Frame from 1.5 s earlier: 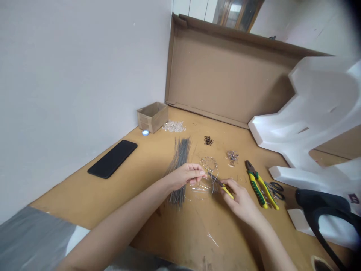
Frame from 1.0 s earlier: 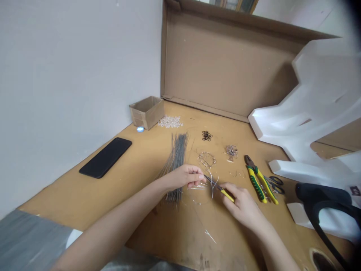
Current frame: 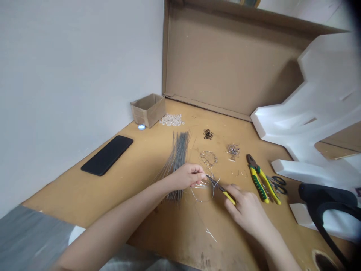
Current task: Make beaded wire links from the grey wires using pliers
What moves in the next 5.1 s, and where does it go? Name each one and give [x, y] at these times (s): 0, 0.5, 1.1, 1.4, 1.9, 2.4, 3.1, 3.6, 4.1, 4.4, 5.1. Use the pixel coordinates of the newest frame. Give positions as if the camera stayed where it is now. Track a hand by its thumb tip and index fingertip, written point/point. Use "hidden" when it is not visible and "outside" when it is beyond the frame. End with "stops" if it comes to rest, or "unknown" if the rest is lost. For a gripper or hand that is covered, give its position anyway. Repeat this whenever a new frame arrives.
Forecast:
yellow-handled needle-nose pliers: [223, 192] [224, 192] [225, 188] [225, 188] [225, 189] [227, 192] [228, 183] [235, 178] [230, 184] [231, 180] [226, 183]
thin bent grey wire: [207, 186] [208, 186] [210, 181] [211, 182] [206, 189] [208, 187] [209, 181] [213, 189] [212, 194] [211, 185] [208, 185]
left hand: [207, 176]/[205, 181] [208, 176]/[206, 181] [207, 171]/[206, 179] [208, 174]/[207, 178] [209, 176]/[208, 181] [207, 183]/[204, 188] [206, 171]/[206, 176] [213, 181]/[212, 186] [215, 191]/[215, 189] [211, 176]/[210, 181] [207, 169]/[207, 174]
right hand: [230, 198]/[221, 192] [230, 197]/[224, 193] [229, 194]/[220, 189] [230, 195]/[222, 189] [227, 192]/[218, 185] [228, 191]/[222, 186] [230, 187]/[224, 178] [225, 187]/[224, 182] [221, 191]/[221, 187] [223, 187]/[222, 182] [216, 191]/[218, 188]

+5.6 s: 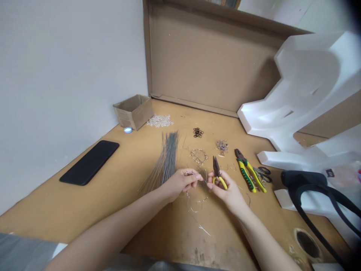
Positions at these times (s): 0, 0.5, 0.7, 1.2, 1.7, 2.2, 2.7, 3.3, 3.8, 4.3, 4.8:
yellow-handled needle-nose pliers: [218, 175] [218, 172] [218, 172] [213, 180] [215, 174] [218, 178] [221, 176] [219, 177] [224, 175] [215, 187] [214, 188]
thin bent grey wire: [199, 189] [200, 192] [202, 194] [198, 192] [199, 205] [200, 197] [202, 196] [201, 201] [197, 187] [195, 183] [194, 184]
left hand: [201, 175]/[202, 181] [203, 180]/[202, 185] [204, 185]/[203, 190] [202, 182]/[200, 187] [206, 197]/[204, 202] [203, 184]/[201, 189] [205, 190]/[207, 192] [207, 196]/[208, 199] [198, 175]/[197, 178] stops
right hand: [208, 184]/[210, 177] [210, 180]/[210, 175] [209, 180]/[211, 175] [204, 191]/[207, 186] [210, 185]/[209, 180] [208, 186]/[210, 184] [211, 185]/[213, 181] [210, 187]/[211, 183] [221, 182]/[217, 180] [214, 191]/[213, 194] [215, 192]/[215, 197]

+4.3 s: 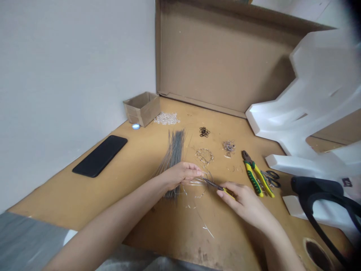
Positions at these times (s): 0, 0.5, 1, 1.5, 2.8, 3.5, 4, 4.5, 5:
yellow-handled needle-nose pliers: [222, 189] [221, 189] [221, 189] [223, 190] [229, 179] [225, 177] [222, 179] stops
thin bent grey wire: [201, 183] [200, 183] [200, 184] [201, 185] [204, 179] [207, 185] [206, 192] [206, 193] [206, 186]
left hand: [203, 173]/[202, 177] [203, 174]/[202, 177] [203, 173]/[203, 177] [205, 173]/[205, 176] [202, 168]/[204, 170] [205, 172]/[206, 175] [207, 178]/[203, 181] [209, 178]/[206, 182] [206, 172]/[203, 175]
right hand: [221, 193]/[220, 196] [221, 194]/[221, 198] [222, 193]/[224, 200] [223, 193]/[226, 204] [221, 184]/[222, 185] [216, 185]/[218, 181] [214, 187]/[215, 183] [215, 185]/[216, 181] [226, 185]/[225, 176]

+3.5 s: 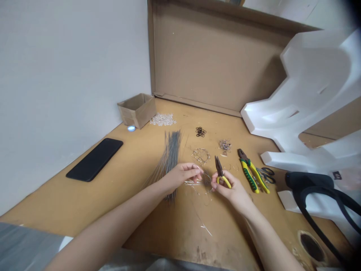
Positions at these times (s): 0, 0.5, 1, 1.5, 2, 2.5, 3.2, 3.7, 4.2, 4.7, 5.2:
thin bent grey wire: [204, 184] [202, 190] [203, 192] [202, 185] [199, 176] [205, 176] [205, 179] [200, 185] [203, 186] [203, 196] [206, 184]
left hand: [201, 171]/[203, 174] [203, 177]/[200, 180] [205, 177]/[203, 181] [202, 170]/[199, 174] [197, 164]/[196, 169] [200, 167]/[200, 171] [199, 167]/[202, 171] [201, 170]/[204, 178] [202, 171]/[205, 177] [205, 180]/[203, 188] [202, 172]/[204, 172]
right hand: [212, 184]/[214, 179] [210, 185]/[212, 181] [212, 183]/[212, 179] [222, 183]/[221, 175] [208, 186]/[208, 189] [217, 177]/[216, 180] [215, 178]/[213, 179] [214, 177]/[211, 179] [215, 178]/[212, 178] [211, 185]/[208, 186] [219, 176]/[216, 175]

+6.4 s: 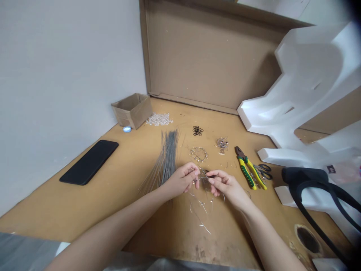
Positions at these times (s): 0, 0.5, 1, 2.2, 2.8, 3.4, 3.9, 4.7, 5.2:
thin bent grey wire: [200, 188] [198, 180] [199, 174] [201, 175] [198, 174] [200, 176] [200, 180] [183, 158] [178, 148]
left hand: [201, 171]/[199, 175] [194, 163]/[192, 167] [196, 166]/[196, 170] [201, 174]/[198, 172] [196, 172]/[198, 174] [197, 169]/[198, 174] [199, 172]/[201, 177] [181, 149]/[184, 153] [168, 140]/[171, 142]
right hand: [210, 179]/[207, 176] [209, 180]/[204, 174] [210, 179]/[204, 177] [212, 174]/[209, 176] [208, 180]/[204, 176] [213, 175]/[208, 174] [211, 178]/[206, 177] [231, 165]/[226, 164] [246, 162]/[240, 159]

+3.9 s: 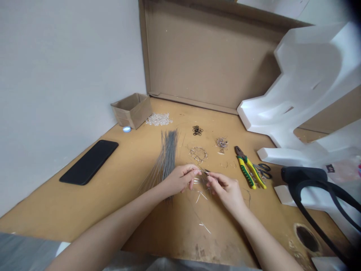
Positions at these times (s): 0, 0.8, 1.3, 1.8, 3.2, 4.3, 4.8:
thin bent grey wire: [200, 180] [183, 158] [177, 147] [178, 147] [172, 144] [184, 153] [176, 146]
left hand: [198, 171]/[200, 176] [181, 149]/[184, 153] [168, 140]/[171, 142] [169, 140]/[171, 143] [161, 136]/[164, 138] [175, 145]/[177, 147] [165, 139]/[169, 141]
right hand: [210, 178]/[206, 176] [230, 164]/[225, 164] [245, 161]/[240, 159] [254, 161]/[248, 158] [261, 161]/[254, 157] [211, 189]/[210, 192] [215, 189]/[213, 192]

